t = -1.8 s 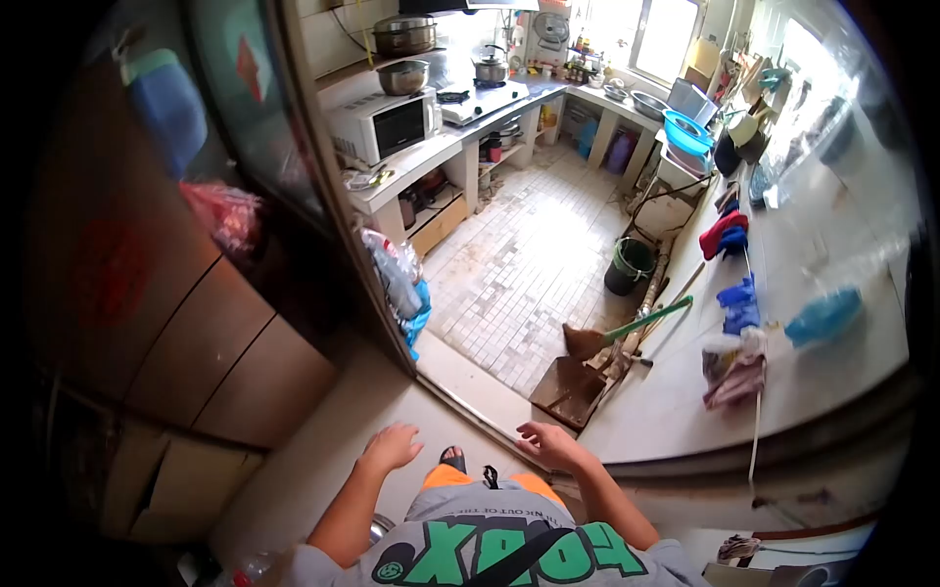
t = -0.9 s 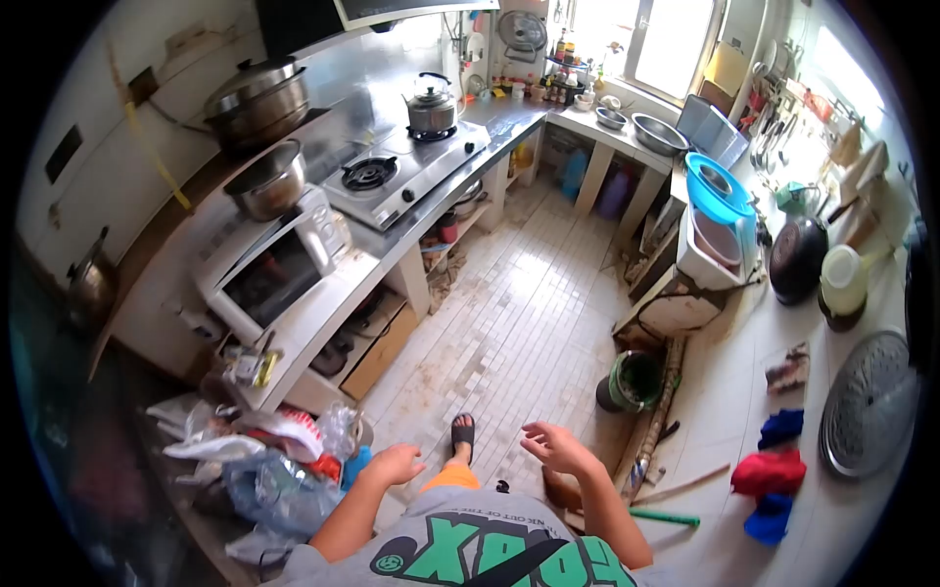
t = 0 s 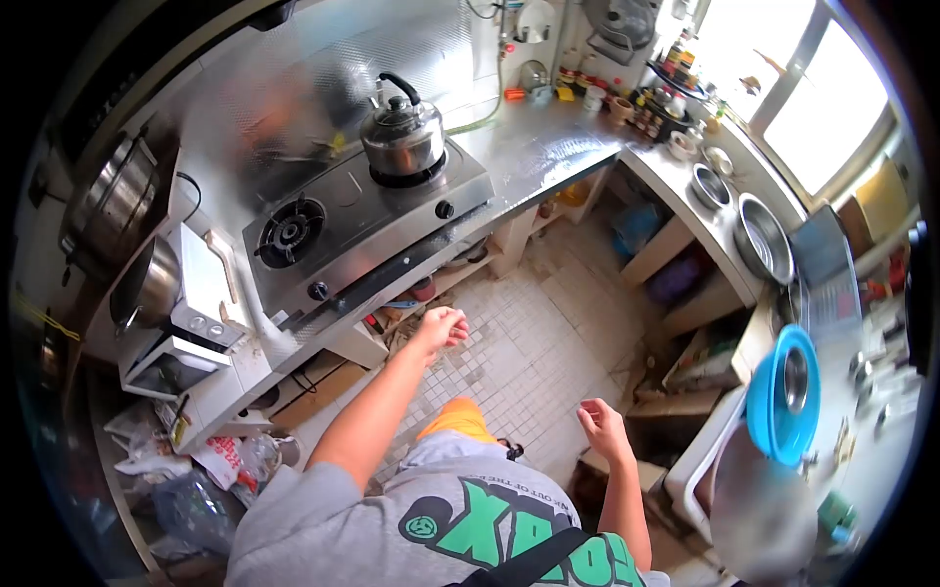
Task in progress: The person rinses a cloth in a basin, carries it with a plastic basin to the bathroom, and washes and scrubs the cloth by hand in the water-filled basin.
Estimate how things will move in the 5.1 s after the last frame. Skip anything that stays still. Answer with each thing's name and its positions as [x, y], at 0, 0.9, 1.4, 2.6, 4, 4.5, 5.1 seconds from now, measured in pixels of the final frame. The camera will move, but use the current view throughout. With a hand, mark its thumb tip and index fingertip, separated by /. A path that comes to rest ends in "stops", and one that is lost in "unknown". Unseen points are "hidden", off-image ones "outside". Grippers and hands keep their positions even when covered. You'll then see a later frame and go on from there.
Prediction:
left hand: [460, 314]/[463, 322] [483, 193]/[472, 201] [548, 127]/[550, 135] [553, 75]/[546, 78] [698, 551]/[685, 546] [696, 499]/[685, 497] [727, 456]/[718, 455]
right hand: [580, 413]/[584, 407] [610, 209]/[607, 210] [634, 157]/[632, 160] [605, 122]/[601, 131] [590, 511]/[612, 511] outside unknown

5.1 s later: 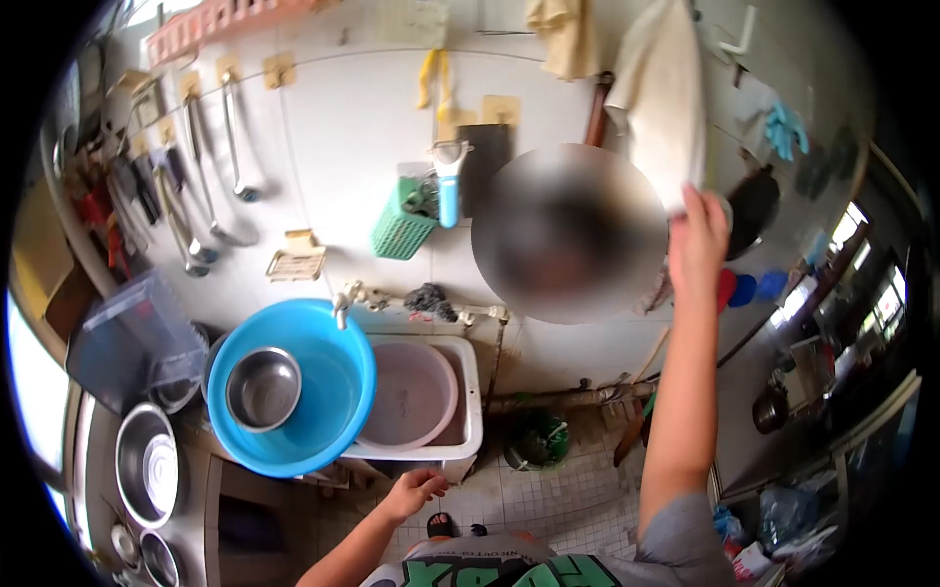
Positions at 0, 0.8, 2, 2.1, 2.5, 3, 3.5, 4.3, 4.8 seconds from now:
cream-white cloth: [661, 103] [425, 586] [114, 482] [117, 483] [126, 477] [147, 467] [123, 451] [126, 452] [124, 468]
left hand: [441, 479]/[445, 485] [423, 579]/[425, 566] [157, 546]/[156, 543] [156, 541]/[156, 539] [136, 498]/[134, 497] [147, 463]/[141, 460] [129, 445]/[132, 450] [126, 449]/[128, 443] [133, 458]/[137, 463]
right hand: [688, 191]/[687, 190] [429, 553]/[402, 541] [150, 473]/[149, 463] [151, 471]/[151, 462] [158, 471]/[158, 463] [156, 455]/[161, 448] [130, 445]/[127, 453] [137, 438]/[136, 445] [122, 452]/[122, 463]

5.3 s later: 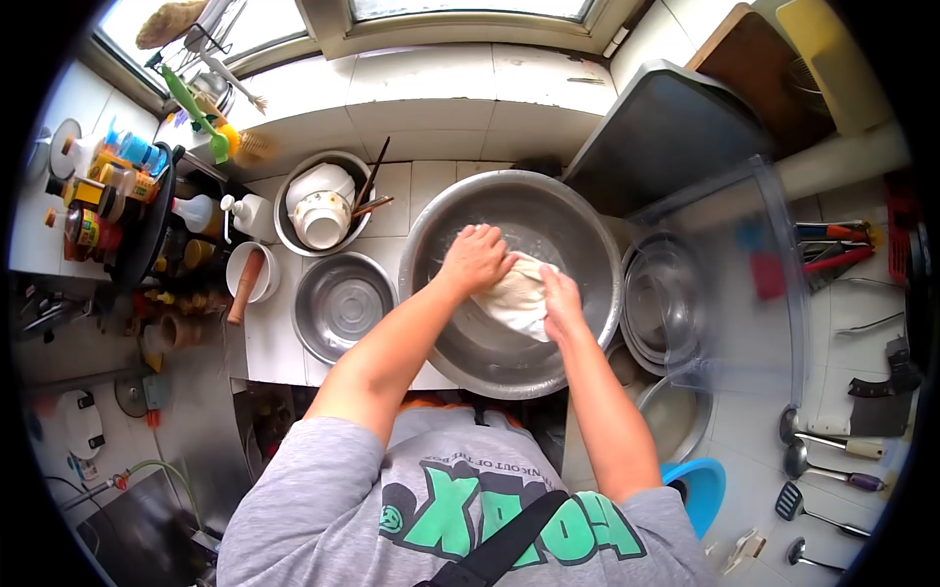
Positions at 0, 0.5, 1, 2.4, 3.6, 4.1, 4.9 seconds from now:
cream-white cloth: [517, 293] [548, 258] [531, 253] [517, 312] outside outside outside
left hand: [512, 255]/[499, 250] [553, 266]/[550, 261] [533, 231]/[534, 222] [522, 296]/[524, 277] outside outside outside
right hand: [539, 267]/[529, 266] [568, 240]/[537, 243] [560, 248]/[547, 240] [525, 285]/[510, 284] outside outside outside

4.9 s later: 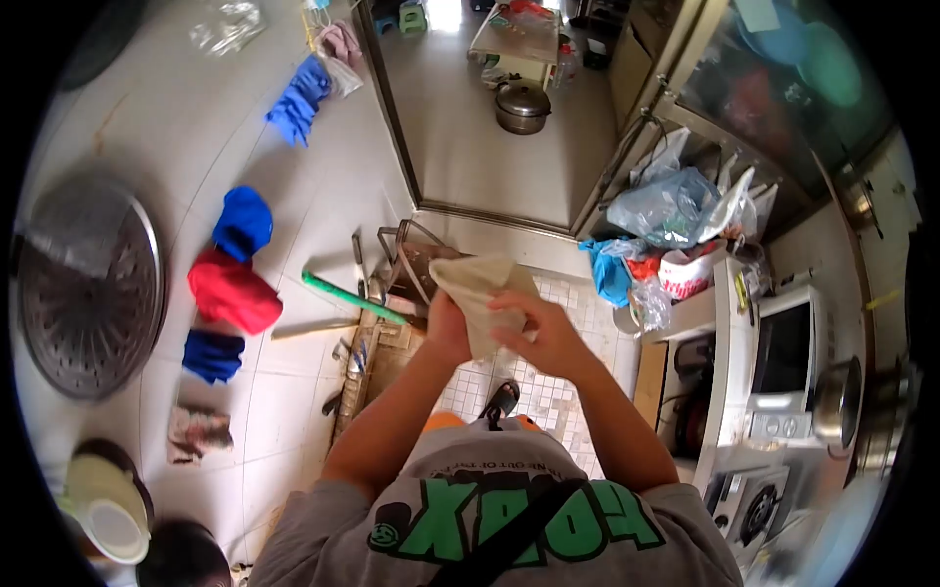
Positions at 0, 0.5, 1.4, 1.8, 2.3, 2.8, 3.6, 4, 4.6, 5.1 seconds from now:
cream-white cloth: [482, 293] [471, 90] [423, 2] [382, 2] [317, 31] [272, 63] [225, 139] [231, 151] [198, 167] [135, 212]
light blue plastic basin: hidden hidden hidden [298, 205] [298, 205] [298, 205] [298, 205] [301, 212] [226, 204] [148, 243]
left hand: [460, 270]/[500, 269] [474, 85]/[471, 81] [403, 17]/[400, 20] [361, 22]/[364, 26] [312, 49]/[311, 52] [266, 69]/[268, 71] [311, 170]/[316, 171] [314, 184]/[323, 189] [242, 178]/[249, 186] [158, 221]/[161, 226]
right hand: [501, 332]/[495, 307] [527, 85]/[525, 89] outside outside [313, 19]/[310, 23] [263, 59]/[261, 68] [219, 136]/[222, 139] [227, 148]/[229, 149] [194, 165]/[198, 167] [130, 212]/[133, 215]

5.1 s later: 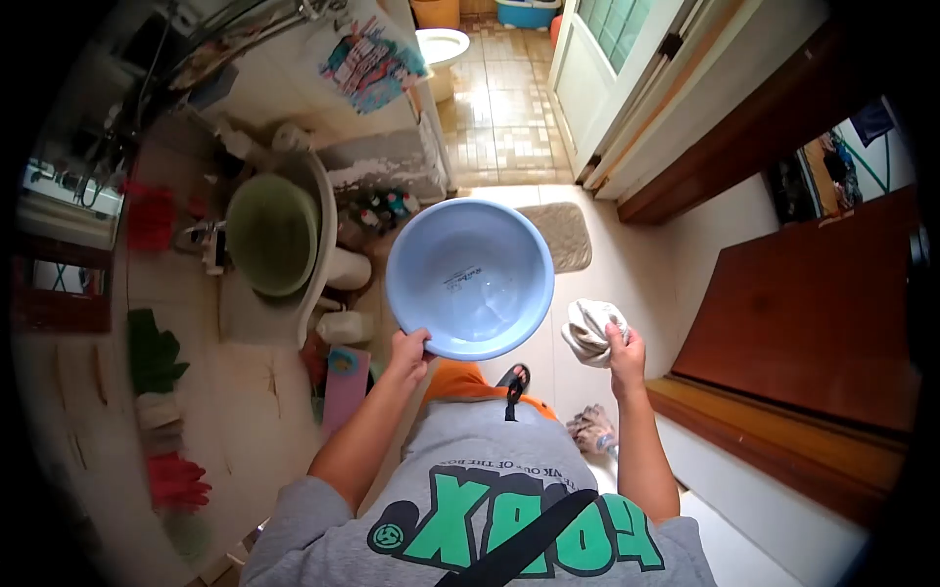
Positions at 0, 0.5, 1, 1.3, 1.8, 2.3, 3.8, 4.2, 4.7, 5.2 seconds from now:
cream-white cloth: [593, 332] [633, 178] [590, 75] [576, 43] [539, 20] [529, 13] [529, 18] [450, 114] [300, 221] [251, 251]
light blue plastic basin: [470, 279] [536, 117] [493, 38] [451, 24] [400, 16] [391, 4] [507, 91] [432, 215] [283, 324] [265, 334]
left hand: [428, 332]/[425, 324] [506, 133]/[505, 132] [483, 46]/[478, 51] [445, 26]/[441, 32] [393, 14]/[390, 18] [384, 5]/[384, 6] [489, 95]/[489, 100] [434, 258]/[431, 258] [308, 343]/[313, 347] [271, 360]/[275, 374]
right hand: [608, 325]/[603, 322] [645, 145]/[642, 148] [595, 39]/[592, 45] [575, 11]/[573, 17] outside outside outside [426, 63]/[411, 78] [273, 172]/[254, 186] [210, 212]/[206, 229]

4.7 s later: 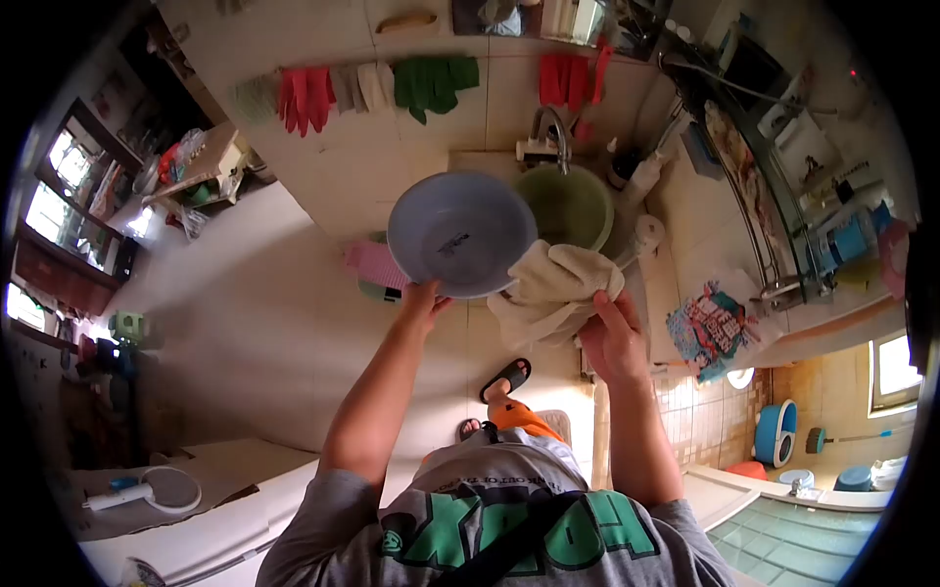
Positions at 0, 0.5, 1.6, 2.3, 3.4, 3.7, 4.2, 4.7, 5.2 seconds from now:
cream-white cloth: [555, 291] [532, 215] [473, 203] stops
light blue plastic basin: [461, 235] [453, 210] stops
colorful detergent pouch: [712, 323] [712, 323] [712, 323] [711, 325] [555, 177] [541, 185] [533, 180] [533, 180] [564, 183]
left hand: [438, 275]/[435, 275] [423, 229]/[410, 230] [524, 211]/[524, 200] [535, 221]/[535, 218] [527, 175]/[542, 176] [495, 166]/[517, 174] [485, 173]/[508, 181] [486, 176]/[507, 183] [495, 175]/[509, 183]
right hand: [600, 293]/[589, 266] [571, 183]/[554, 172] [747, 340]/[753, 344] [756, 340]/[760, 326] [559, 246]/[575, 224] [553, 218]/[563, 210] [540, 208]/[554, 203] [540, 210]/[555, 202] [562, 227]/[576, 219]

